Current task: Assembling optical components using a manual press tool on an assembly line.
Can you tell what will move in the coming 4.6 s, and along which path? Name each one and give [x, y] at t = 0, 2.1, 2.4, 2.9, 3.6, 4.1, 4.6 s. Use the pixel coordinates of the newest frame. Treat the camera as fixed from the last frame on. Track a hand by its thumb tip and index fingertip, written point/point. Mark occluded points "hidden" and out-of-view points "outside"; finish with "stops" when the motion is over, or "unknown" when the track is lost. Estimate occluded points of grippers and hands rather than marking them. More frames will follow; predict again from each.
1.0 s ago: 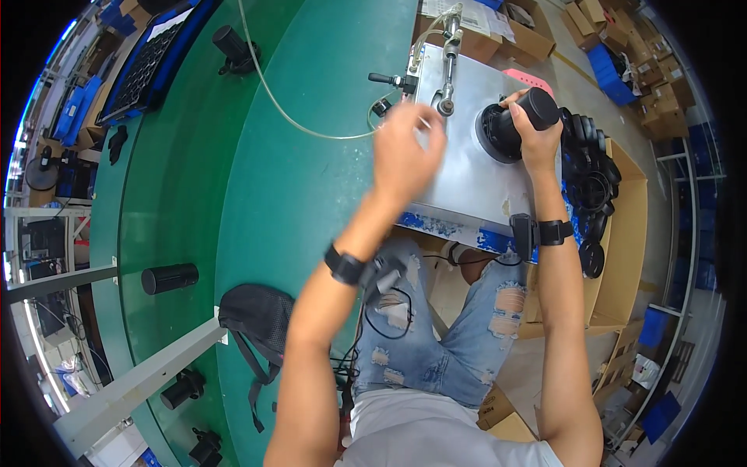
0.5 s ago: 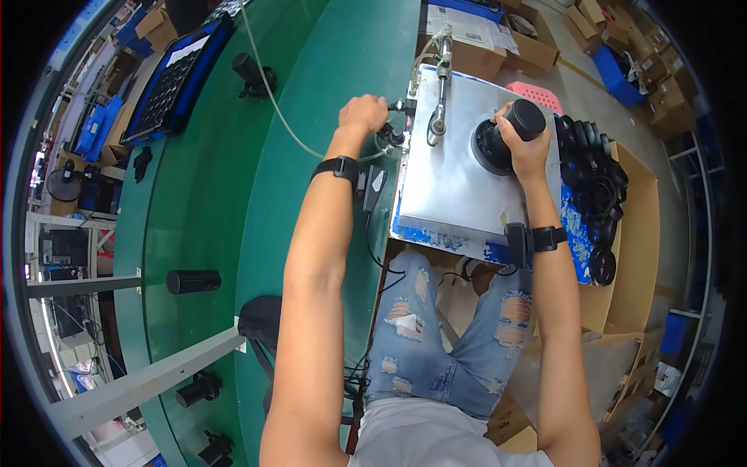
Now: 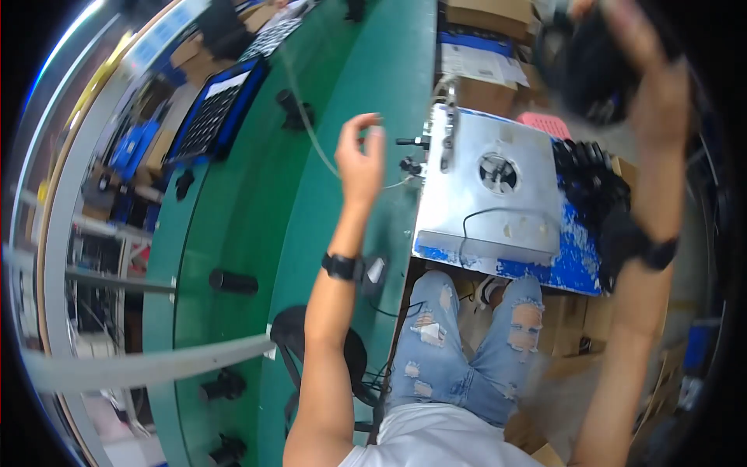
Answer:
black ring mount: hidden [546, 330] [523, 375] [524, 298] [518, 201] [507, 164] [511, 166]
left hand: [400, 133]/[393, 116] [535, 310]/[556, 269] [512, 371]/[526, 348] [494, 290]/[506, 298] [519, 206]/[515, 178] [500, 157]/[498, 136] [495, 159]/[491, 140]

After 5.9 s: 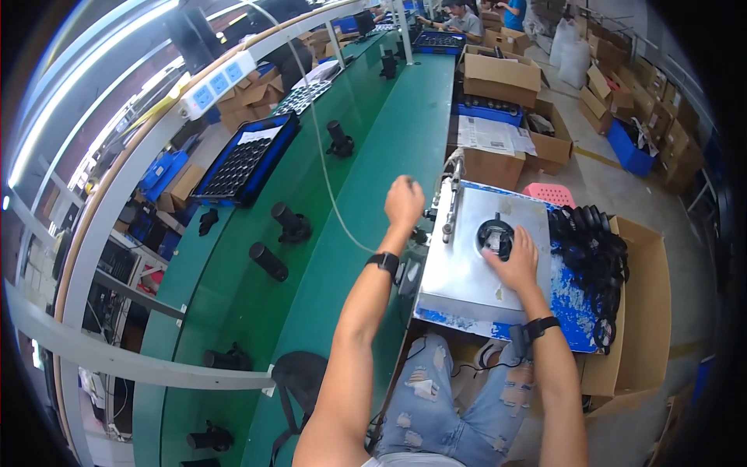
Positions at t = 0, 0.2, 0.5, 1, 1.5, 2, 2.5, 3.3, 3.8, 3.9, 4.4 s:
black cylindrical tube: [268, 262] [268, 262] [268, 262] [268, 262] [268, 262] [340, 261] [521, 301] [529, 217] [508, 222] stops
left hand: [421, 186]/[415, 187] [492, 233]/[490, 227] [505, 265]/[495, 253] [512, 263]/[503, 250] [278, 239]/[261, 217] [324, 243]/[317, 226] [485, 329]/[489, 296] [455, 275]/[452, 260] stops
right hand: [490, 252]/[520, 228] [503, 236]/[516, 228] [511, 236]/[516, 228] [518, 222]/[528, 226] [530, 242]/[532, 253] [533, 258]/[528, 261] [556, 273]/[515, 264] [535, 195]/[543, 181] [496, 210]/[507, 200] [499, 213]/[502, 199] [489, 210]/[505, 204]

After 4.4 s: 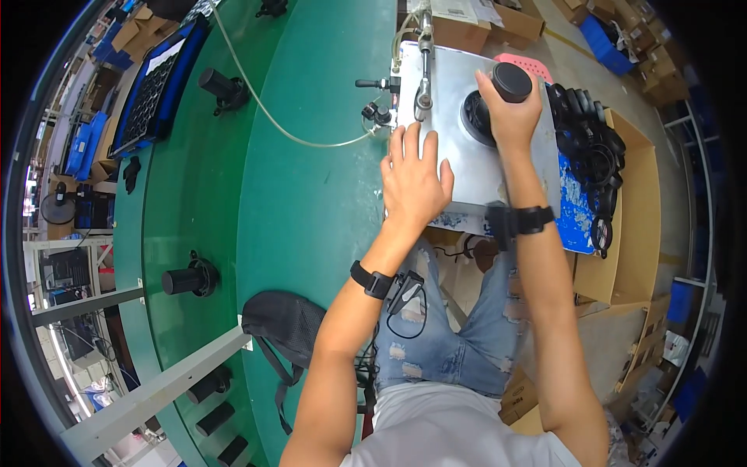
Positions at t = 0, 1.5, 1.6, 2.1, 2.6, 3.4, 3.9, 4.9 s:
black ring mount: [480, 119] [480, 119] [477, 119] [472, 278] [211, 198] [206, 205] stops
black cylindrical tube: [502, 96] [507, 95] [500, 94] [524, 375] [189, 194] stops
left hand: [442, 165]/[430, 136] [362, 80]/[355, 80] [366, 94]/[356, 85] [480, 248]/[457, 174] [212, 172]/[183, 178] [437, 306]/[434, 288] [453, 330]/[455, 308] [372, 219]/[400, 233]
right hand: [478, 76]/[500, 69] [482, 80]/[492, 70] [478, 81]/[493, 67] [530, 291]/[516, 111] [491, 294]/[489, 281] [457, 307]/[460, 296] [459, 369]/[457, 356] [468, 316]/[464, 307]

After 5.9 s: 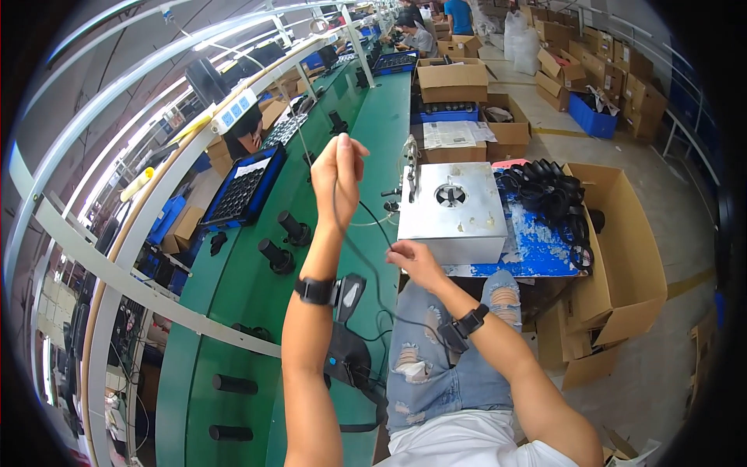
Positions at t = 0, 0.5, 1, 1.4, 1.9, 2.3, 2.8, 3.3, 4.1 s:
left hand: [345, 137]/[366, 159] [421, 346]/[447, 332] [463, 337]/[467, 332] [485, 330]/[485, 325] [501, 325]/[503, 326] [505, 318]/[508, 316] [503, 309]/[508, 306] [508, 292]/[511, 289] [507, 286]/[508, 284]
right hand: [390, 256]/[388, 256] [436, 386]/[428, 388] [504, 340]/[491, 338] [540, 304]/[534, 296] [531, 256]/[534, 244] [524, 257]/[527, 248] [517, 254]/[518, 248] [512, 256]/[513, 258] [533, 234]/[533, 226]

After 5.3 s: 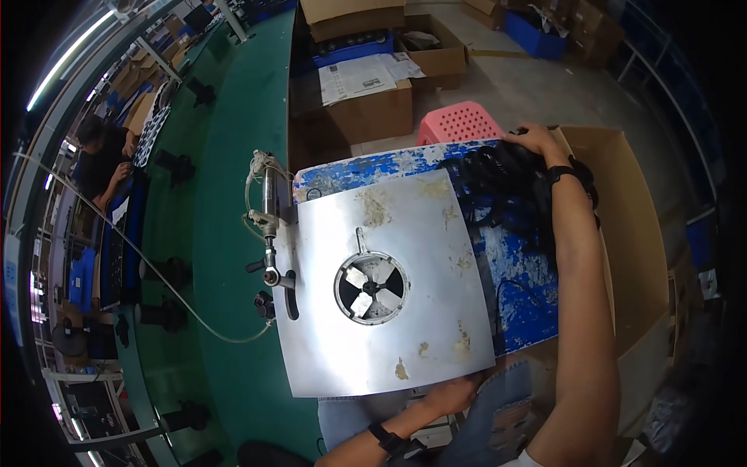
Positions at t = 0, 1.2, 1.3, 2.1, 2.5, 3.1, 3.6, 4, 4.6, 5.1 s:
black ring mount: hidden hidden hidden hidden [519, 231] outside outside [435, 460] [408, 342] [382, 248]
pile of black ring mounts: [514, 187] [524, 236] [524, 237] [535, 243] [550, 260] stops
left hand: [473, 388]/[478, 377] [465, 383]/[468, 373] [465, 382]/[466, 374] [456, 374]/[460, 362] [455, 388]/[459, 380] [408, 456]/[417, 445] outside/[420, 462] [408, 459]/[411, 440] [397, 348]/[381, 318] [369, 251]/[359, 217]
right hand: [504, 140]/[521, 129] [488, 223]/[486, 191] [489, 223]/[486, 191] [528, 239]/[506, 217] [545, 244]/[531, 216] outside outside/[455, 463] [440, 466]/[444, 446] [416, 339]/[410, 301] [390, 258]/[386, 220]

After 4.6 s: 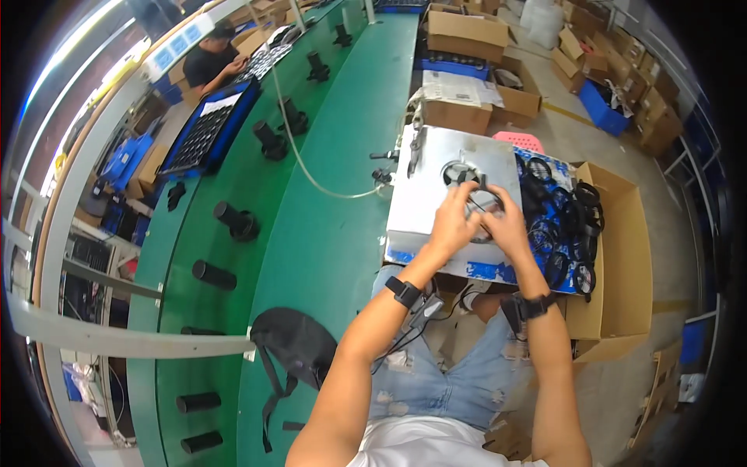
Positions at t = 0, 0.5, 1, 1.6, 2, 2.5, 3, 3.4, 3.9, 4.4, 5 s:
black ring mount: [482, 214] [468, 177] [464, 179] [467, 175] [470, 177] [471, 176] [464, 179] [461, 181] [450, 178] [468, 183] [484, 174]
left hand: [476, 213]/[476, 186] [461, 174]/[460, 154] [458, 186]/[445, 164] [479, 196]/[449, 158] [480, 198]/[451, 160] [480, 198]/[451, 158] [425, 176]/[424, 163] [370, 141]/[358, 147] [437, 170]/[438, 156] [473, 206]/[463, 196] [294, 169]/[286, 161]
right hand: [486, 215]/[488, 191] [472, 182]/[476, 161] [458, 202]/[484, 162] [481, 180]/[484, 178] [481, 184]/[484, 183] [481, 179]/[487, 173] [459, 184]/[481, 159] [440, 190]/[469, 156] [462, 176]/[465, 160] [474, 171]/[476, 169] [515, 161]/[513, 171]

